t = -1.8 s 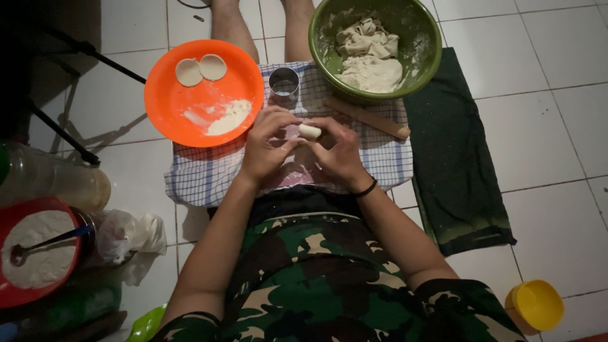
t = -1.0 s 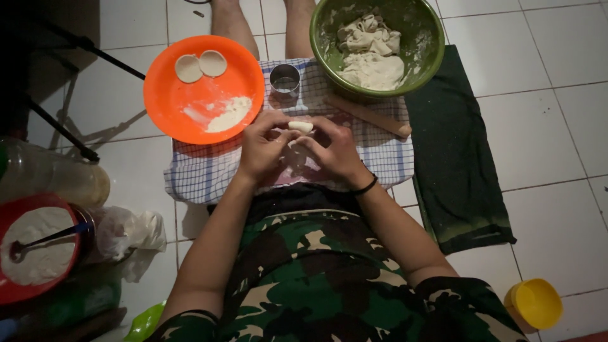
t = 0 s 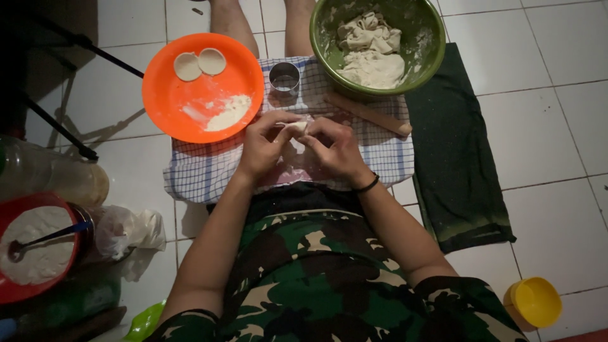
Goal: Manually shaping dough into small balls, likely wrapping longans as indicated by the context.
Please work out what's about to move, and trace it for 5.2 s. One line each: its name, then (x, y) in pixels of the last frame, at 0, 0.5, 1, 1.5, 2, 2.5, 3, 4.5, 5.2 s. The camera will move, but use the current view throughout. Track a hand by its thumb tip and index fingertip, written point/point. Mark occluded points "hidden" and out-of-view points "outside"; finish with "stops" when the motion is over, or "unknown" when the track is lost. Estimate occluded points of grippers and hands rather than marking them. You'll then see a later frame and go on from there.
right hand: (300, 139)/(305, 139) (293, 145)/(304, 126) (305, 131)/(308, 142) (307, 123)/(308, 137) (326, 116)/(303, 132) (309, 121)/(312, 139) (308, 122)/(309, 124) (305, 129)/(309, 130) (320, 116)/(316, 96)

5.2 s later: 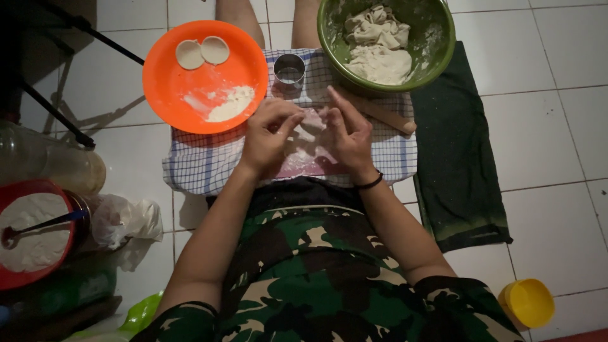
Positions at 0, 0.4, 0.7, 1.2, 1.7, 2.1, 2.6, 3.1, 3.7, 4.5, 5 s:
small piece of white dough: (312, 118) (297, 143) (300, 144) (300, 130) (300, 127) (311, 121) (309, 119) (307, 119) (312, 123) (306, 130) (310, 121)
left hand: (304, 117)/(303, 114) (303, 116)/(301, 110) (296, 107)/(297, 102) (300, 110)/(301, 110) (299, 111)/(302, 108) (310, 127)/(309, 116) (303, 121)/(302, 116) (303, 121)/(303, 113) (312, 137)/(312, 114) (306, 139)/(312, 128) (307, 128)/(309, 118)
right hand: (328, 111)/(325, 90) (325, 108)/(318, 101) (288, 154)/(292, 138) (296, 143)/(300, 139) (301, 136)/(302, 120) (318, 119)/(316, 114) (306, 129)/(313, 118) (306, 127)/(307, 115) (313, 125)/(311, 117) (311, 129)/(307, 126) (321, 121)/(310, 116)

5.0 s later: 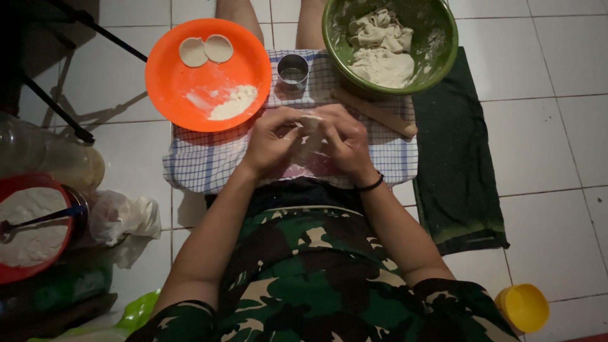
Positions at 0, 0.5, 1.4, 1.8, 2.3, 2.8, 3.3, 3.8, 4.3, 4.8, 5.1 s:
left hand: (306, 129)/(309, 119) (294, 107)/(295, 120) (304, 121)/(300, 117) (306, 119)/(304, 113) (313, 131)/(308, 116) (302, 122)/(302, 109) (307, 125)/(305, 113) (308, 126)/(304, 123) (305, 120)/(302, 114) (305, 125)/(303, 115) (301, 120)/(300, 114)
right hand: (321, 122)/(310, 117) (306, 127)/(307, 92) (310, 125)/(309, 120) (304, 129)/(306, 115) (309, 129)/(310, 121) (307, 130)/(307, 107) (310, 123)/(312, 113) (308, 127)/(311, 119) (306, 133)/(310, 122) (311, 131)/(309, 121) (310, 129)/(308, 117)

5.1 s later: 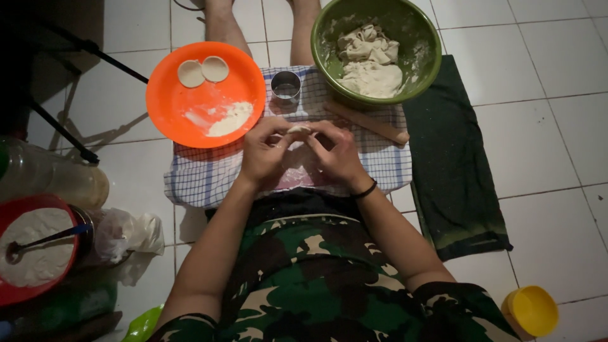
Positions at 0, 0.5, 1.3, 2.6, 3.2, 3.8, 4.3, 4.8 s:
left hand: (296, 131)/(294, 126) (305, 138)/(304, 124) (299, 133)/(297, 129) (309, 144)/(304, 138) (300, 134)/(298, 132) (309, 138)/(305, 128) (308, 135)/(305, 131) (311, 135)/(308, 132)

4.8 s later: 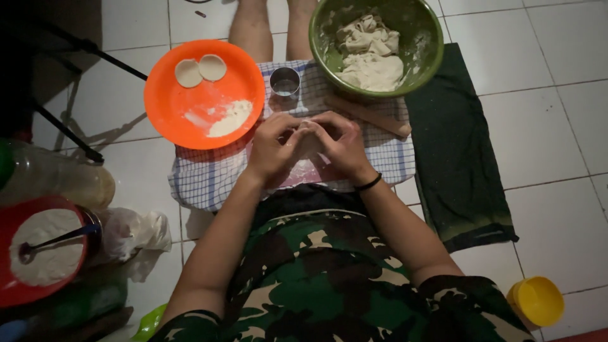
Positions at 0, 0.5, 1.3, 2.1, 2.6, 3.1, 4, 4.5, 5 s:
left hand: (310, 131)/(307, 127) (306, 130)/(305, 126) (309, 132)/(306, 116) (308, 135)/(295, 108) (296, 132)/(295, 127) (304, 133)/(297, 119) (305, 134)/(300, 123) (300, 130)/(297, 122) (295, 131)/(297, 124)
right hand: (307, 128)/(308, 124) (305, 128)/(308, 124) (310, 135)/(310, 121) (305, 130)/(306, 116) (302, 140)/(297, 117) (306, 141)/(301, 120) (307, 132)/(306, 125) (305, 128)/(304, 121) (301, 130)/(300, 125)

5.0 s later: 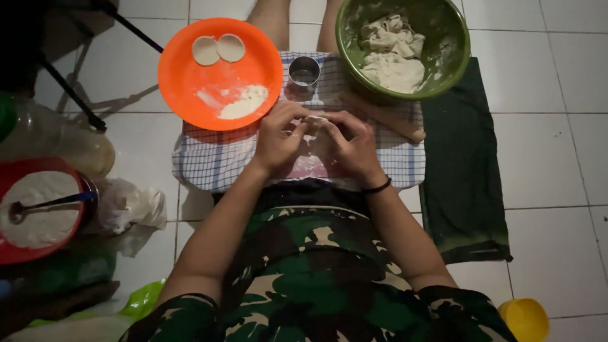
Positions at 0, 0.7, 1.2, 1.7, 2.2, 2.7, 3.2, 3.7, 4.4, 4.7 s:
right hand: (319, 123)/(318, 119) (317, 129)/(319, 115) (322, 131)/(325, 125) (322, 124)/(325, 120) (320, 133)/(324, 127) (326, 126)/(327, 122) (317, 137)/(324, 115) (321, 131)/(329, 116) stops

